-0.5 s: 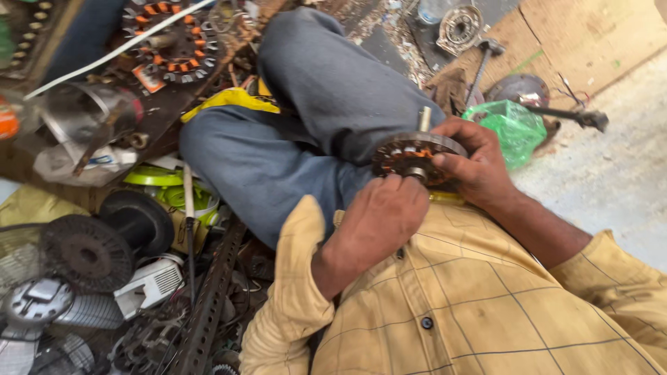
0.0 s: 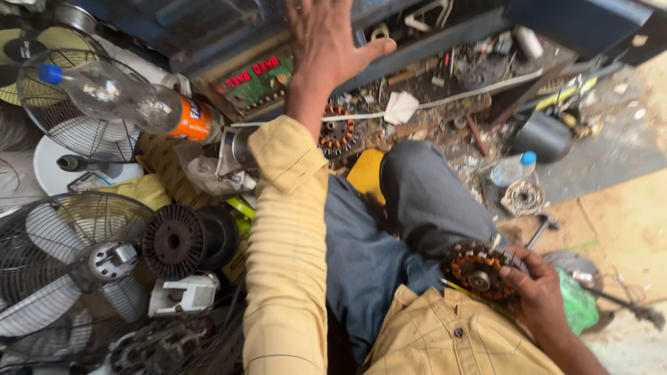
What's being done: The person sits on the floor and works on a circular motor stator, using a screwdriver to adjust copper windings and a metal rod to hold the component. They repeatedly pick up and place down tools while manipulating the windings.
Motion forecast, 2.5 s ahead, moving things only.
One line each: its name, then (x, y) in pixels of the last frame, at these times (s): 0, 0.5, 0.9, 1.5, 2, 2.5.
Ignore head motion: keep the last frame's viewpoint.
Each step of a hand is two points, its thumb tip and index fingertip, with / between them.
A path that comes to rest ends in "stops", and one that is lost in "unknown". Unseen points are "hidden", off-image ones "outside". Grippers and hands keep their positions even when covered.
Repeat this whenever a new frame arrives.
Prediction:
small white insulation piece: hidden hidden hidden (434, 188) (480, 259) (500, 266)
left hand: (391, 44)/outside (395, 37)/outside (378, 25)/outside (426, 185)/(428, 173) (475, 266)/(474, 259) (490, 273)/(501, 264)
right hand: (505, 273)/(504, 256) (505, 273)/(505, 256) (506, 274)/(505, 257) (516, 282)/(513, 265) (505, 283)/(503, 268) (500, 284)/(503, 266)

